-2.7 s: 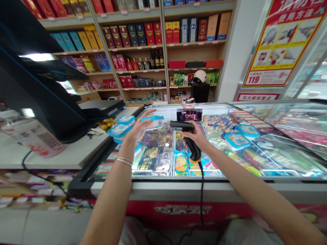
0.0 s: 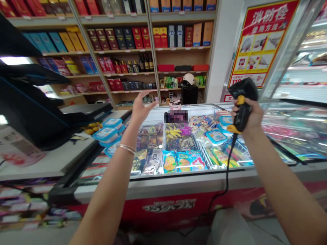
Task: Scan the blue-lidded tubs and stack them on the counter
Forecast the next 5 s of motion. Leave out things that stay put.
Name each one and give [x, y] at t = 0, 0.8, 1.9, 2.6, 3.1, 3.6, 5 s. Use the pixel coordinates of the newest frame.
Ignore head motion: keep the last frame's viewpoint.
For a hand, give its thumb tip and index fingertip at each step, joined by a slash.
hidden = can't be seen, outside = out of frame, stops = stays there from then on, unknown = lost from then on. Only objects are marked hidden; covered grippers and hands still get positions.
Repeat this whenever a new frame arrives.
black and yellow barcode scanner: hidden [172, 132] [170, 135] [254, 127] [258, 132] [259, 134] [176, 137]
blue-lidded tub: [105, 135] [112, 127] [128, 127] [206, 122] [220, 128] stops
blue-lidded tub: [112, 124] [112, 124] [112, 124] [112, 124] [112, 124] [112, 124] [116, 117]
left hand: [159, 103]/[150, 93] [121, 130]/[112, 122] [130, 125]/[134, 121] [211, 130]/[208, 114] [227, 135]/[221, 120] [218, 134]/[208, 114] [116, 114]/[113, 111]

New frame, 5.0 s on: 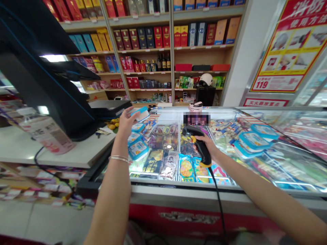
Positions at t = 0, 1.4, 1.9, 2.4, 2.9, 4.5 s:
black and yellow barcode scanner: [200, 142] [242, 123] [316, 136] [313, 136] [321, 135] [200, 145]
blue-lidded tub: [140, 114] [181, 118] [262, 114] [269, 119] [269, 123] [269, 123]
left hand: [140, 112]/[136, 108] [182, 118]/[181, 110] [268, 117]/[254, 106] [275, 125]/[264, 113] [268, 121]/[254, 104] unknown
right hand: [194, 137]/[194, 135] [241, 119]/[240, 112] [317, 131]/[313, 130] [313, 134]/[308, 132] [323, 130]/[318, 129] [195, 139]/[195, 137]

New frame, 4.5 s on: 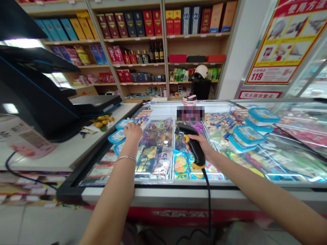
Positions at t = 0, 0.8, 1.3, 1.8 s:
small plastic spoon: hidden [170, 128] [163, 126] [160, 122]
right hand: [188, 136]/[188, 133] [189, 134]/[191, 132] [190, 133]/[192, 131] [191, 132]/[194, 129]

